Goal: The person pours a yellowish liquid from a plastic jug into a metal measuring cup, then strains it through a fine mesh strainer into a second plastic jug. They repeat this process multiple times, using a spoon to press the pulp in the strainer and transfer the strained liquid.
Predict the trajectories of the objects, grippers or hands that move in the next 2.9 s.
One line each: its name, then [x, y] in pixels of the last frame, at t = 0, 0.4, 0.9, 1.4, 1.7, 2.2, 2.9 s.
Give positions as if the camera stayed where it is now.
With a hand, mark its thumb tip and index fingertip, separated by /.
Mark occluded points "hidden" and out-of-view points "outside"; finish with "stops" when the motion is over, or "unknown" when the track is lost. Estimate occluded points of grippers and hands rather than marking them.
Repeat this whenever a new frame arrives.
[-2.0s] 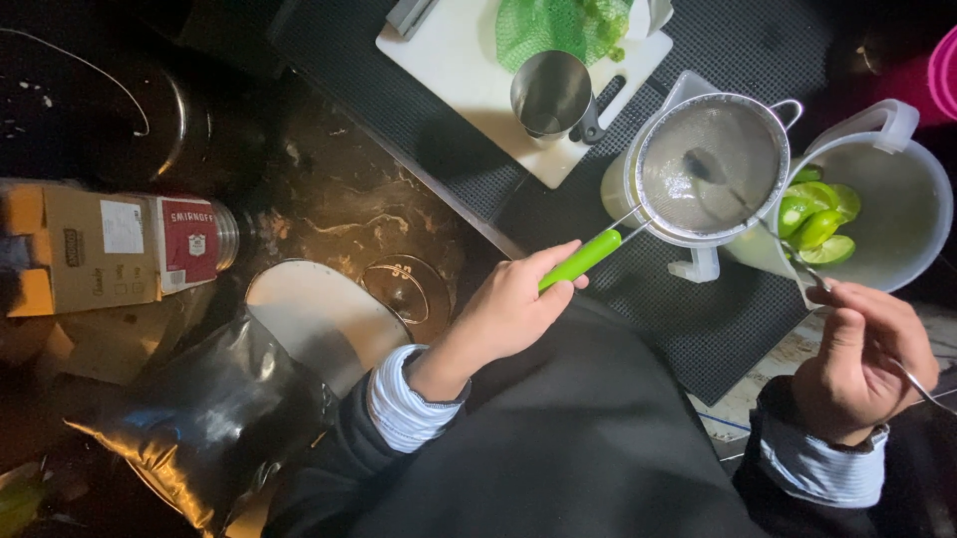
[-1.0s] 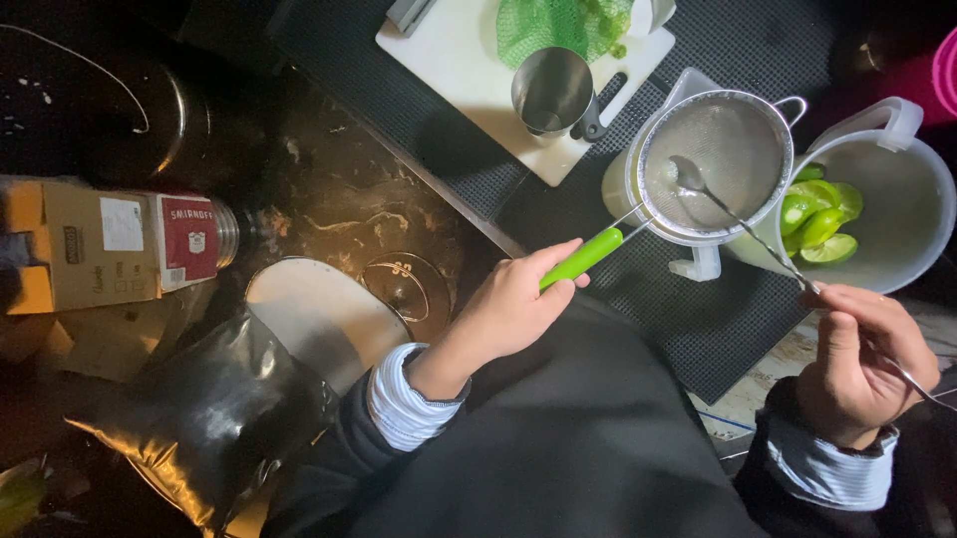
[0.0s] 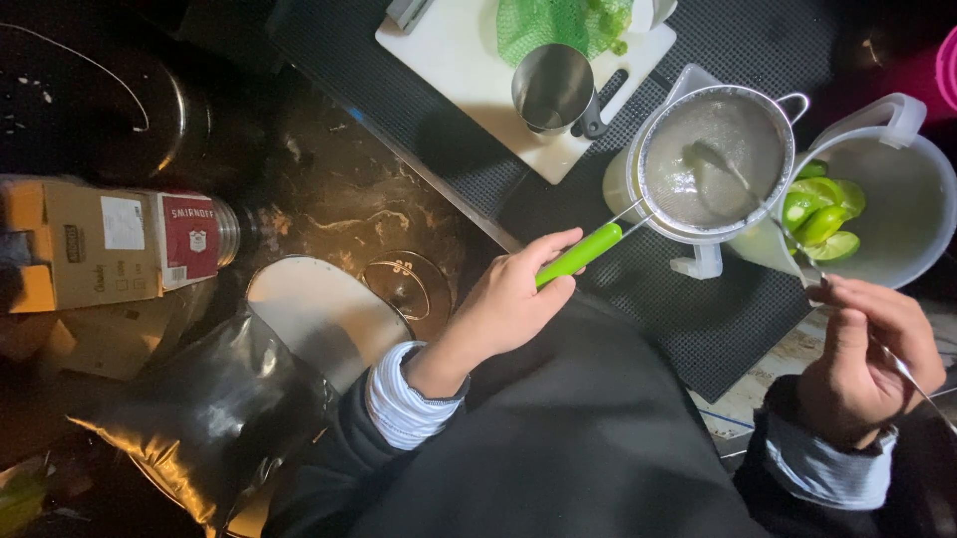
mesh strainer with green handle: [706, 163] [707, 164] [707, 163] [709, 162] [711, 162] [707, 165] [591, 49]
long twisted metal bar spoon: [821, 278] [821, 279] [887, 249] [948, 238] [936, 264] [915, 307] [915, 307]
left hand: [567, 279]/[578, 233] [571, 280]/[578, 236] [572, 278]/[576, 236] [579, 272]/[572, 236] [576, 279]/[574, 236] [582, 276]/[576, 250] [471, 226]/[478, 195]
right hand: [846, 301]/[839, 294] [849, 299]/[844, 293] [946, 331]/[924, 306] [946, 291]/[930, 283] [924, 260]/[936, 240] [887, 401]/[942, 422] [681, 284]/[750, 262]

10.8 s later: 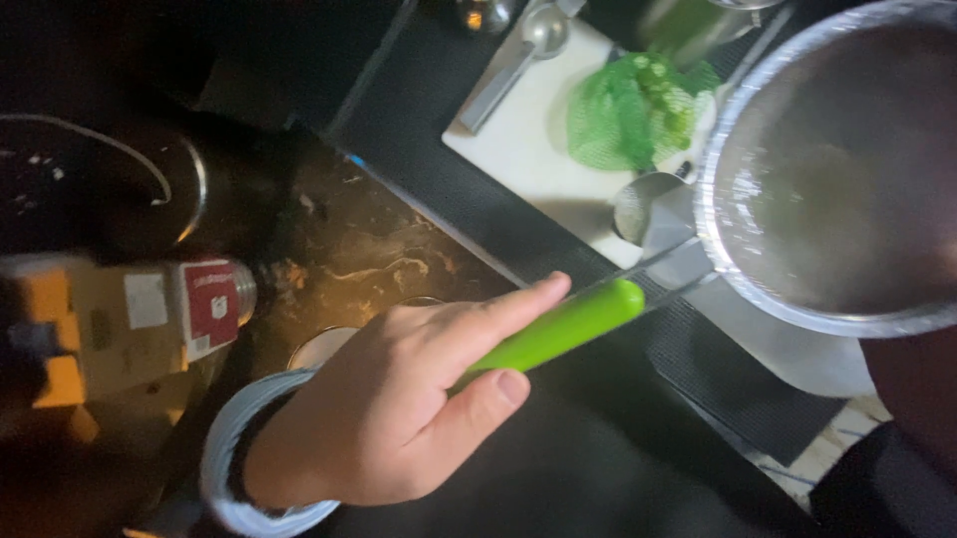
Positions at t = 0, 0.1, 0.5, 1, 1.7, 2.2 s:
mesh strainer with green handle: [830, 182] [828, 180] [883, 220] [808, 284] [792, 272] [780, 257]
clear plastic juice jug: hidden hidden [814, 287] [787, 283] [755, 268] [763, 268]
left hand: [516, 383]/[556, 281] [513, 382]/[553, 281] [546, 417]/[575, 321] [629, 387]/[649, 329] [557, 285]/[598, 279] [627, 257]/[571, 187]

